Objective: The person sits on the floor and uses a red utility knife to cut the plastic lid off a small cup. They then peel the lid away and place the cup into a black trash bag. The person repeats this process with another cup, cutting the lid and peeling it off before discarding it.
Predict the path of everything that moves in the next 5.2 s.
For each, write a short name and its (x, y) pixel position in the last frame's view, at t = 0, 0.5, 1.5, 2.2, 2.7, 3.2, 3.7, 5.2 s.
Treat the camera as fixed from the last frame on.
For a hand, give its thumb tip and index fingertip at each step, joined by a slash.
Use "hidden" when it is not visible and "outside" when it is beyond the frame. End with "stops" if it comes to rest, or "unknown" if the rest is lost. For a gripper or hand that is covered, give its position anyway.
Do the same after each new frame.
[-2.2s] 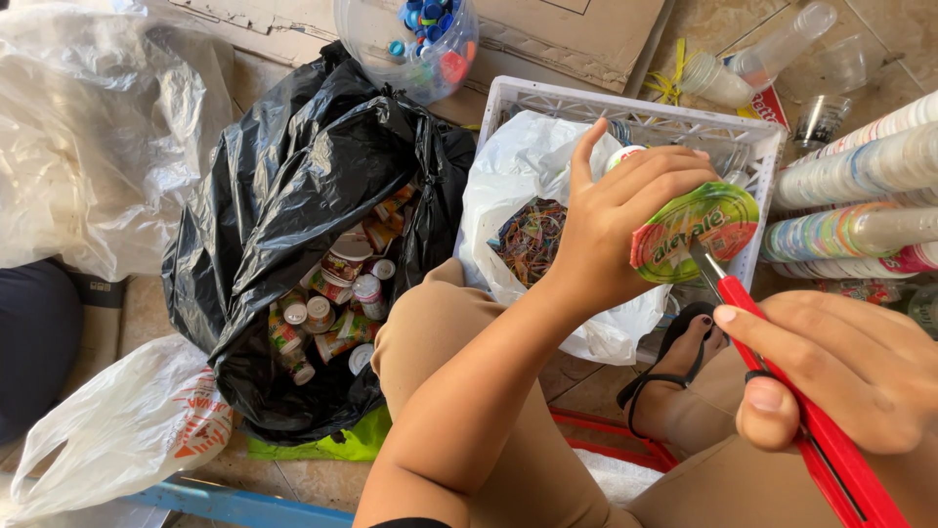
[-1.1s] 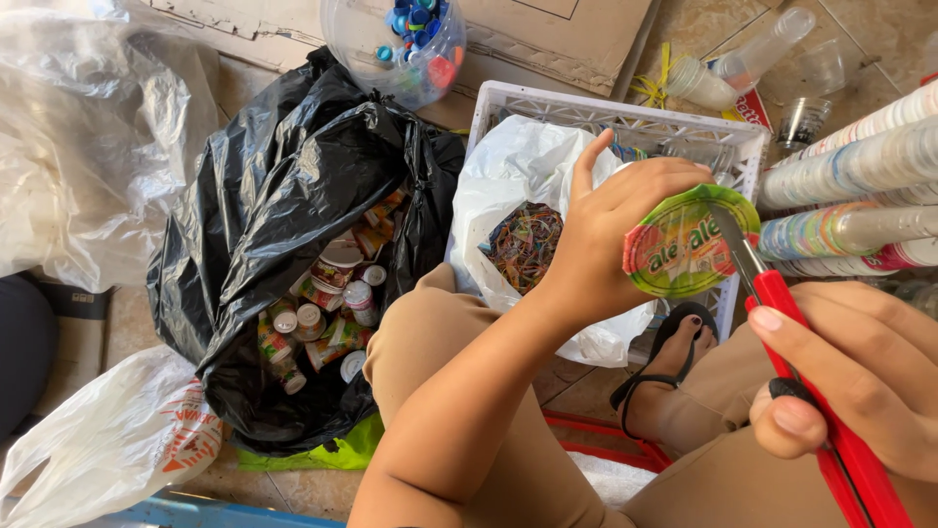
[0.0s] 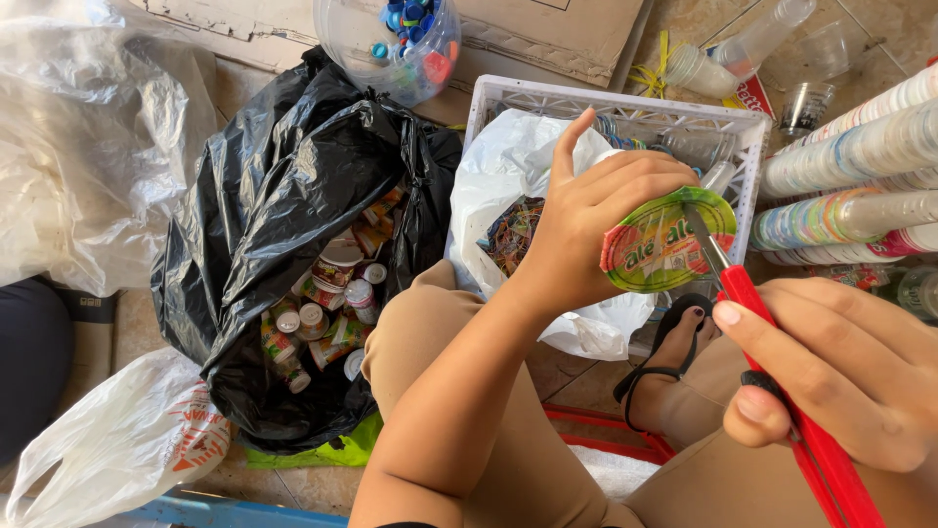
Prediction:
left hand: (688, 240)/(692, 189) (688, 233)/(694, 190) (687, 232)/(685, 183) (686, 235)/(685, 183) (689, 238)/(680, 186) (698, 247)/(690, 180) (698, 231)/(695, 191) (681, 238)/(674, 170)
right hand: (745, 353)/(729, 304) (747, 342)/(721, 301) (770, 360)/(754, 314) (755, 349)/(740, 300) (747, 351)/(727, 302) (752, 347)/(731, 300) (760, 350)/(738, 302) (762, 338)/(747, 290)

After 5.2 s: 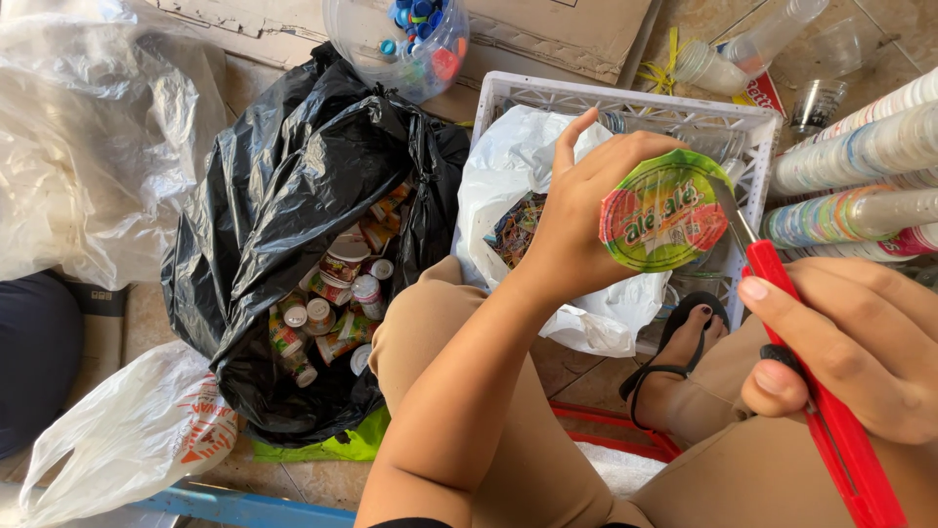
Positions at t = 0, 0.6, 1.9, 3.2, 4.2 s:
plastic cup with green Ale-Ale lid: (663, 210) (655, 204) (670, 221) (693, 351) (681, 294)
red utility knife: (808, 356) (785, 354) (806, 370) (903, 353) (794, 379)
left hand: (687, 229)/(680, 161) (682, 220)/(669, 154) (689, 248)/(690, 175) (658, 412)/(715, 364) (670, 353)/(712, 259)
right hand: (769, 328)/(753, 280) (752, 316)/(730, 275) (776, 338)/(752, 290) (836, 329)/(781, 264) (739, 348)/(743, 344)

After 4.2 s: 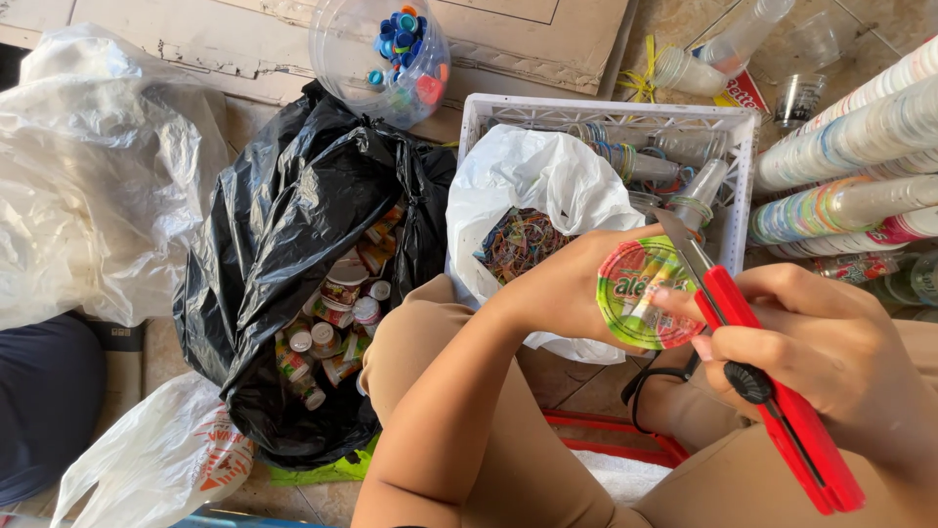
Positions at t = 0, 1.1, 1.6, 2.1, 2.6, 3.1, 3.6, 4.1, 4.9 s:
plastic cup with green Ale-Ale lid: (649, 292) (559, 260) (457, 216) (457, 213) (472, 214) stops
red utility knife: (755, 367) (715, 260) (578, 197) (575, 212) hidden hidden hidden hidden hidden
left hand: (645, 350)/(674, 257) (580, 312)/(605, 227) (500, 228)/(445, 171) (499, 224)/(445, 167) (508, 227)/(459, 172) stops
right hand: (705, 340)/(703, 336) (678, 241)/(695, 202) (579, 228)/(578, 207) (551, 225)/(562, 234) (562, 284)/(578, 277) (575, 263)/(576, 266) (587, 242)/(584, 247) (621, 262)/(618, 248) (603, 298)/(605, 293)

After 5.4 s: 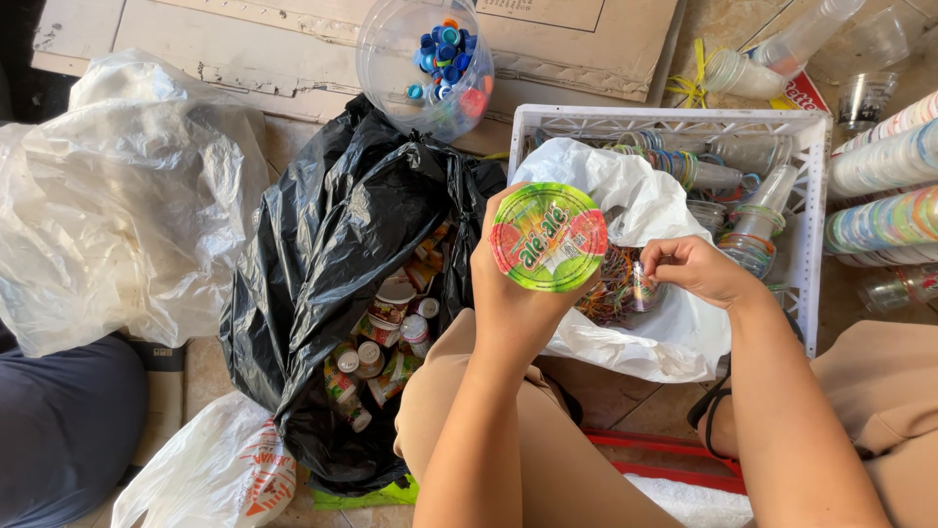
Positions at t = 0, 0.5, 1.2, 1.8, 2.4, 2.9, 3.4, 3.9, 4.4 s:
plastic cup with green Ale-Ale lid: (548, 238) (547, 239) (550, 240) (554, 239) (550, 239) (550, 239) (550, 239) (550, 236) (565, 218)
left hand: (583, 255)/(535, 192) (581, 256)/(532, 191) (586, 257)/(538, 193) (593, 256)/(543, 192) (589, 255)/(539, 192) (601, 265)/(549, 195) (601, 264)/(545, 193) (603, 267)/(545, 193) (604, 237)/(559, 181)
right hand: (648, 280)/(645, 275) (650, 276)/(630, 261) (622, 301)/(623, 284) (630, 274)/(629, 274) (648, 303)/(655, 302) (646, 263)/(652, 280) (673, 287)/(650, 289) (603, 281)/(604, 279) (623, 251)/(623, 248)

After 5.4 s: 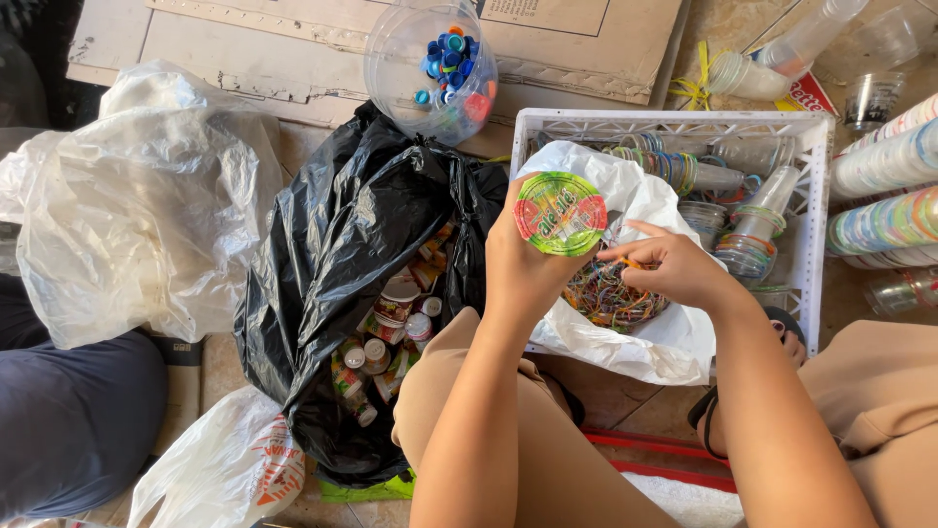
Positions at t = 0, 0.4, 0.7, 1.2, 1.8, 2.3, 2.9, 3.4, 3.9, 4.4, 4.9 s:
plastic cup with green Ale-Ale lid: (560, 214) (587, 241) (602, 258) (596, 253) (606, 256) (595, 251) (597, 246) (594, 244) (599, 241) (599, 236) (609, 235)
thin orange plastic strip: (633, 264) (652, 253) (695, 237) (644, 294) hidden hidden hidden hidden (609, 277) (607, 268) (606, 259)
left hand: (595, 236)/(558, 181) (620, 271)/(589, 194) (610, 277)/(610, 218) (603, 273)/(602, 218) (612, 271)/(617, 222) (619, 250)/(611, 216) (601, 256)/(615, 212) (600, 246)/(613, 208) (606, 250)/(614, 205) (587, 245)/(608, 198) (619, 247)/(617, 201)
right hand: (624, 277)/(639, 294) (625, 262)/(668, 270) (666, 252)/(685, 249) (676, 242)/(690, 212) (626, 249)/(642, 244) (616, 274)/(619, 236) (622, 294)/(647, 248) (630, 297)/(640, 226) (624, 283)/(639, 220) (600, 257)/(605, 244) (619, 260)/(620, 250)

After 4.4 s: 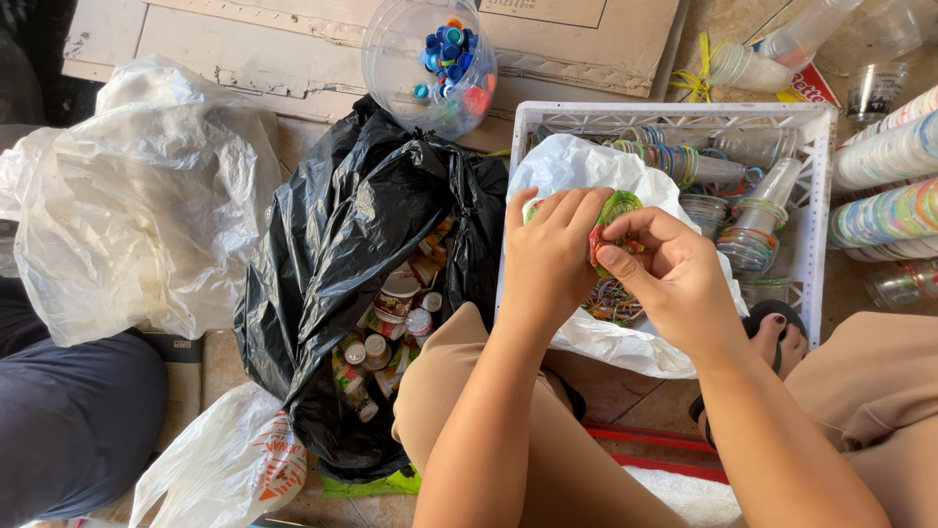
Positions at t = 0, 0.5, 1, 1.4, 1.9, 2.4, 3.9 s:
plastic cup with green Ale-Ale lid: (601, 230) (611, 229) (620, 235) (604, 243) (522, 208) (519, 211) (607, 325)
red utility knife: hidden hidden hidden hidden (577, 242) hidden (702, 227)
thin orange plastic strip: (609, 264) (608, 254) (636, 237) (618, 270) hidden hidden hidden
left hand: (588, 239)/(609, 192) (621, 241)/(619, 195) (613, 241)/(625, 196) (627, 236)/(610, 206) (564, 211)/(507, 174) (553, 208)/(498, 174) (615, 365)/(612, 323)
right hand: (602, 252)/(607, 239) (621, 255)/(622, 245) (648, 237)/(661, 232) (633, 269)/(644, 272) (665, 246)/(650, 235) (585, 251)/(574, 246) (694, 228)/(678, 213)

